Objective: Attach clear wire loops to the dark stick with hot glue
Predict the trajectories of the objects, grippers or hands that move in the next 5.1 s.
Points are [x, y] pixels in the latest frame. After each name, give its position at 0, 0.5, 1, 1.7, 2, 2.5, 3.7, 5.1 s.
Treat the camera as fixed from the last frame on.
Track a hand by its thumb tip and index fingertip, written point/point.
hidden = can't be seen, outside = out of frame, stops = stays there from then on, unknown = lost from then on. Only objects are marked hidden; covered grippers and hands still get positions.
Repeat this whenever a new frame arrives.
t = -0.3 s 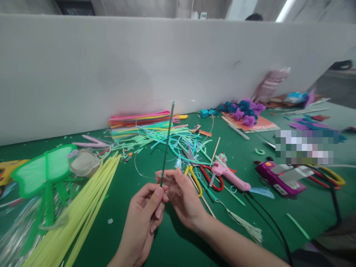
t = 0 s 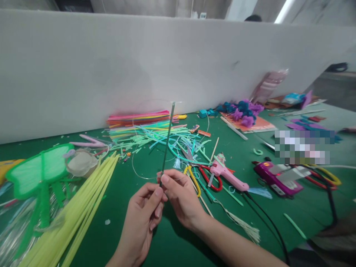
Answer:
dark stick with clear wire loops: [167, 145] [161, 144] [160, 145] [148, 146] [165, 158] [165, 144] [172, 158] [146, 143]
pink hot glue gun: [229, 176] [229, 176] [229, 176] [229, 176] [229, 176] [229, 176] [229, 176] [229, 164]
left hand: [163, 187]/[163, 196] [160, 185]/[160, 195] [162, 185]/[160, 192] [150, 184]/[153, 188] [153, 190]/[152, 193] [150, 192]/[146, 191] [156, 193]/[155, 194] [145, 182]/[144, 183]
right hand: [163, 177]/[162, 176] [160, 181]/[158, 173] [165, 175]/[156, 171] [171, 189]/[159, 164] [176, 164]/[175, 164] [158, 180]/[155, 174] [164, 181]/[167, 176] [227, 172]/[234, 175]

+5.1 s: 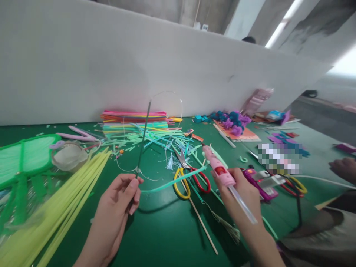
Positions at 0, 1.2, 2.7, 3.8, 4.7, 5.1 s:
dark stick with clear wire loops: [143, 141] [145, 149] [145, 148] [144, 149] [142, 145] [142, 145]
pink hot glue gun: [219, 168] hidden [170, 188] [172, 190] [164, 198] [165, 197]
long teal pipe cleaner: [174, 182] [135, 183] stops
left hand: [140, 179]/[137, 181] [132, 175]/[128, 180] [134, 183]/[130, 190] stops

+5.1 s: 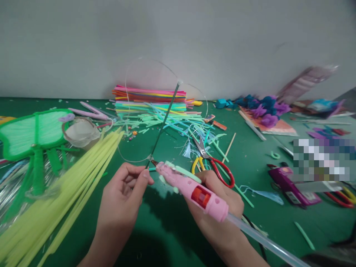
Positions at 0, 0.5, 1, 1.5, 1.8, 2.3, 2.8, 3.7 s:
dark stick with clear wire loops: [163, 125] [165, 124] [166, 125] [159, 123] [157, 123] [164, 128] [153, 123] [170, 142]
pink hot glue gun: [193, 191] [194, 191] [195, 192] [220, 200] [218, 190] [221, 188] [304, 168] [239, 182]
left hand: [151, 170]/[145, 176] [150, 171]/[145, 176] [151, 171]/[145, 175] [147, 168]/[142, 173] [147, 166]/[142, 173] [151, 168]/[145, 173] [143, 165]/[139, 176] [144, 175]/[142, 178]
right hand: [187, 182]/[196, 192] [187, 182]/[196, 193] [187, 183]/[197, 193] [199, 179]/[205, 187] [195, 178]/[205, 185] [195, 178]/[202, 181] [265, 163]/[274, 157] [199, 193]/[193, 191]

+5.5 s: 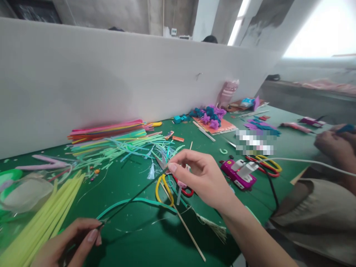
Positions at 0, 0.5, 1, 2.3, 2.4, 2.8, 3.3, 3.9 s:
dark stick with clear wire loops: [133, 197] [126, 199] [146, 193] [110, 173] [108, 172] [77, 161] [32, 206] [34, 207]
pink hot glue gun: [196, 186] [196, 186] [196, 186] [196, 186] [196, 186] [196, 186] [190, 183] [193, 176]
right hand: [168, 164]/[168, 169] [163, 165]/[163, 172] [159, 172]/[157, 180] [140, 216]/[141, 216] [140, 216]/[141, 215] [140, 211]/[137, 197] [187, 186]/[192, 174] [194, 181]/[194, 173]

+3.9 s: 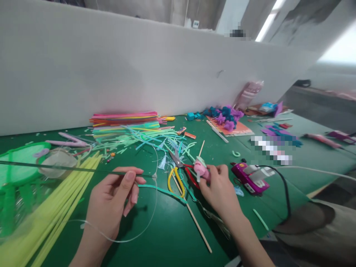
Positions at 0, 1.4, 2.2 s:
dark stick with clear wire loops: [75, 169] [92, 211] [89, 214]
pink hot glue gun: [202, 172] [187, 211] [184, 208]
left hand: [136, 170]/[140, 171] [136, 181]/[142, 176] [136, 181]/[143, 176]
right hand: [204, 176]/[205, 169] [171, 212]/[177, 212] [171, 209]/[179, 211]

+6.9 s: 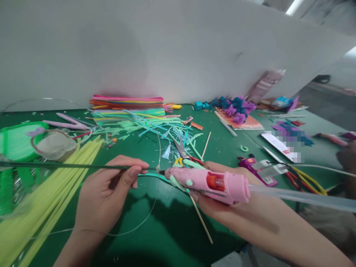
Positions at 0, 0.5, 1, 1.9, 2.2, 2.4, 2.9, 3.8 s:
dark stick with clear wire loops: [78, 166] [71, 141] [67, 139] [60, 132] [59, 134] [58, 132] [52, 124] [64, 122]
pink hot glue gun: hidden [215, 167] [218, 223] [179, 214] [178, 216] [178, 219] [171, 225] [167, 220]
left hand: [138, 164]/[143, 167] [140, 166]/[144, 173] [138, 159]/[138, 173] [138, 161]/[139, 180] [136, 160]/[138, 180] [136, 161]/[138, 179] [135, 160]/[136, 176] [134, 160]/[133, 183]

